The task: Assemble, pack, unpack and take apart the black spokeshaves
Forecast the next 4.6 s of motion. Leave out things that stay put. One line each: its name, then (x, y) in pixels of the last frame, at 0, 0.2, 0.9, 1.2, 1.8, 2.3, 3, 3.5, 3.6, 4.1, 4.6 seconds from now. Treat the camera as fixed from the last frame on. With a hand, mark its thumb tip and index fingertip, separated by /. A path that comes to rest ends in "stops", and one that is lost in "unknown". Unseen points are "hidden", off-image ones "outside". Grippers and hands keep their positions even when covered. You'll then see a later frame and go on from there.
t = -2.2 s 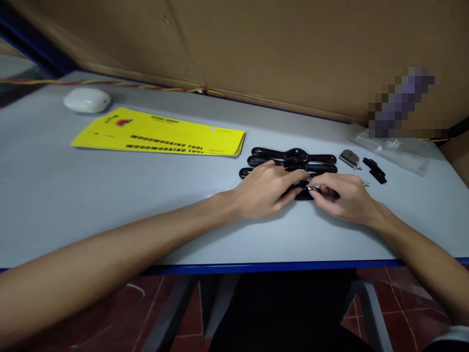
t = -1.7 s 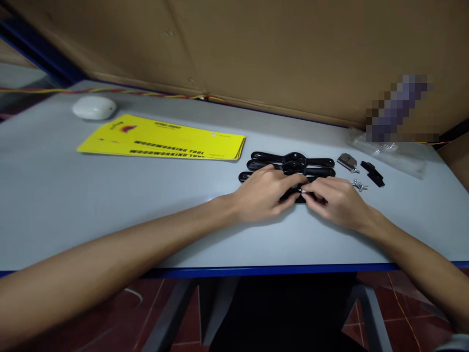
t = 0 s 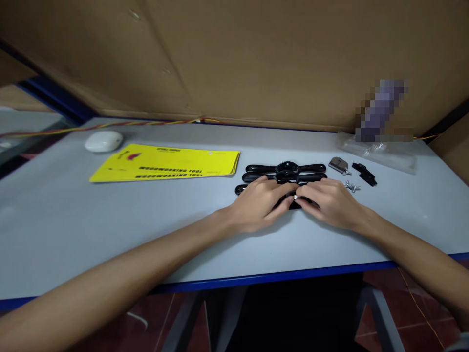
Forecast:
right hand: (299, 197)/(297, 200) (300, 197)/(300, 202) (303, 196)/(303, 205) (303, 199)/(305, 207) (303, 197)/(306, 205) (303, 199)/(305, 206) (305, 195)/(308, 204) (304, 196)/(308, 205) (304, 196)/(307, 205) (305, 192)/(308, 201) (303, 196)/(307, 205)

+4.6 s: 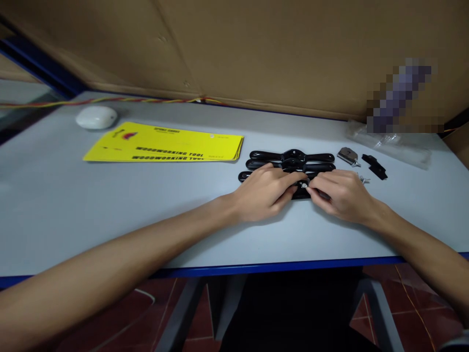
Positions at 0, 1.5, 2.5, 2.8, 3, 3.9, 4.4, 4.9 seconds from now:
right hand: (310, 186)/(313, 196) (306, 191)/(294, 183) (310, 183)/(310, 189) (309, 187)/(310, 193) (307, 191)/(307, 196) (309, 188)/(309, 190) (314, 194)/(298, 193) (320, 189)/(307, 190)

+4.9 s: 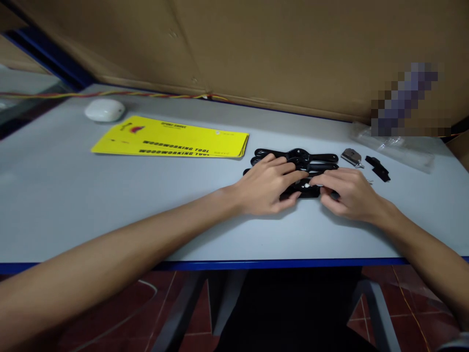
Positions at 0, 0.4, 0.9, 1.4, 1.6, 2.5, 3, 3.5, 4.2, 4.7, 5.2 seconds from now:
right hand: (323, 189)/(310, 189) (315, 194)/(311, 190) (313, 194)/(298, 186) (320, 194)/(310, 194) (318, 194)/(303, 192) (318, 193)/(304, 194) (317, 193)/(299, 191) (314, 191)/(298, 186) (316, 188)/(298, 187) (307, 188)/(301, 182) (305, 186)/(308, 184)

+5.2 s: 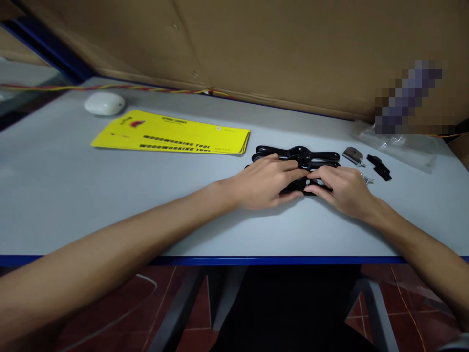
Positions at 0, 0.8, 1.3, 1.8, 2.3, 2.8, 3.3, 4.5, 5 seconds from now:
black spokeshave: (301, 187) (303, 189) (307, 198) (296, 184) (287, 121) stops
black spokeshave: hidden (296, 173) (296, 173) (296, 173) (296, 173) (296, 173) (300, 181) (309, 192) (310, 192)
slotted steel blade: (353, 154) (353, 154) (353, 154) (350, 155) (351, 153) (346, 154) (318, 174) (311, 186) (311, 186)
black cap plate: (383, 171) (383, 171) (383, 171) (383, 171) (383, 171) (383, 171) (383, 171) hidden (325, 172)
left hand: (301, 192)/(307, 178) (301, 193)/(303, 185) (305, 206)/(305, 191) (296, 194)/(297, 180) (288, 130)/(283, 121) (288, 146)/(281, 149) (285, 182)/(287, 182) (288, 180)/(263, 188) (293, 193)/(300, 180)
right hand: (305, 184)/(309, 182) (300, 183)/(312, 186) (323, 168)/(328, 175) (355, 150)/(358, 152) (347, 158)/(345, 152) (344, 156)/(337, 145) (317, 173)/(311, 173) unknown

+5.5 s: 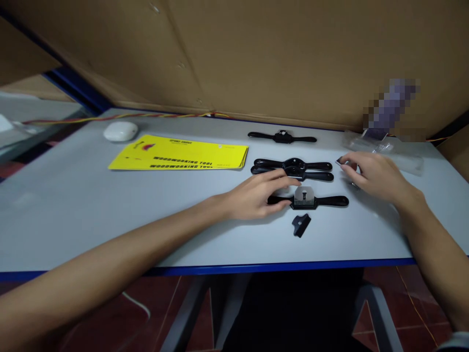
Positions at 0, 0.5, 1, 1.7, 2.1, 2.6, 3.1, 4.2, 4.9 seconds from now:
black spokeshave: (304, 201) (304, 202) (304, 202) (305, 202) (302, 202) (301, 203) (300, 200) (292, 196) (292, 196)
slotted steel blade: (304, 195) (304, 195) (304, 195) (304, 195) (304, 195) (304, 195) (298, 191) (289, 188) (288, 188)
black cap plate: (301, 225) (310, 238) (308, 234) (298, 204) (300, 202) (300, 201) (298, 199) (293, 195) (293, 195)
left hand: (289, 201)/(300, 189) (301, 256)/(301, 255) (294, 234)/(307, 240) (302, 209)/(310, 205) (303, 209)/(310, 188) (298, 209)/(302, 187) (292, 206)/(295, 188) (288, 202)/(295, 187) (290, 200)/(297, 184)
right hand: (344, 168)/(341, 170) (350, 184)/(351, 186) (335, 174)/(327, 177) (318, 201)/(321, 205) (318, 197)/(322, 197) (325, 180)/(312, 181) (315, 186)/(304, 188) (303, 185)/(297, 193) (294, 192)/(301, 193)

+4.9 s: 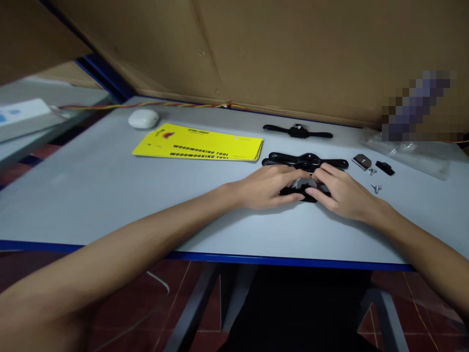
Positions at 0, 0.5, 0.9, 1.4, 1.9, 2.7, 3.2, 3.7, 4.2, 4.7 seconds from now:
small silver thumb screw: (311, 176) (312, 177) (315, 175) (310, 177) (305, 184) hidden hidden hidden hidden (307, 190)
right hand: (308, 189)/(314, 190) (309, 184)/(313, 189) (331, 173)/(311, 175) (320, 182)/(308, 187) (313, 187)/(306, 193) (310, 190)/(297, 191) (309, 192)/(302, 200) (308, 192)/(297, 193) (310, 193)/(300, 190) (314, 193)/(309, 193)

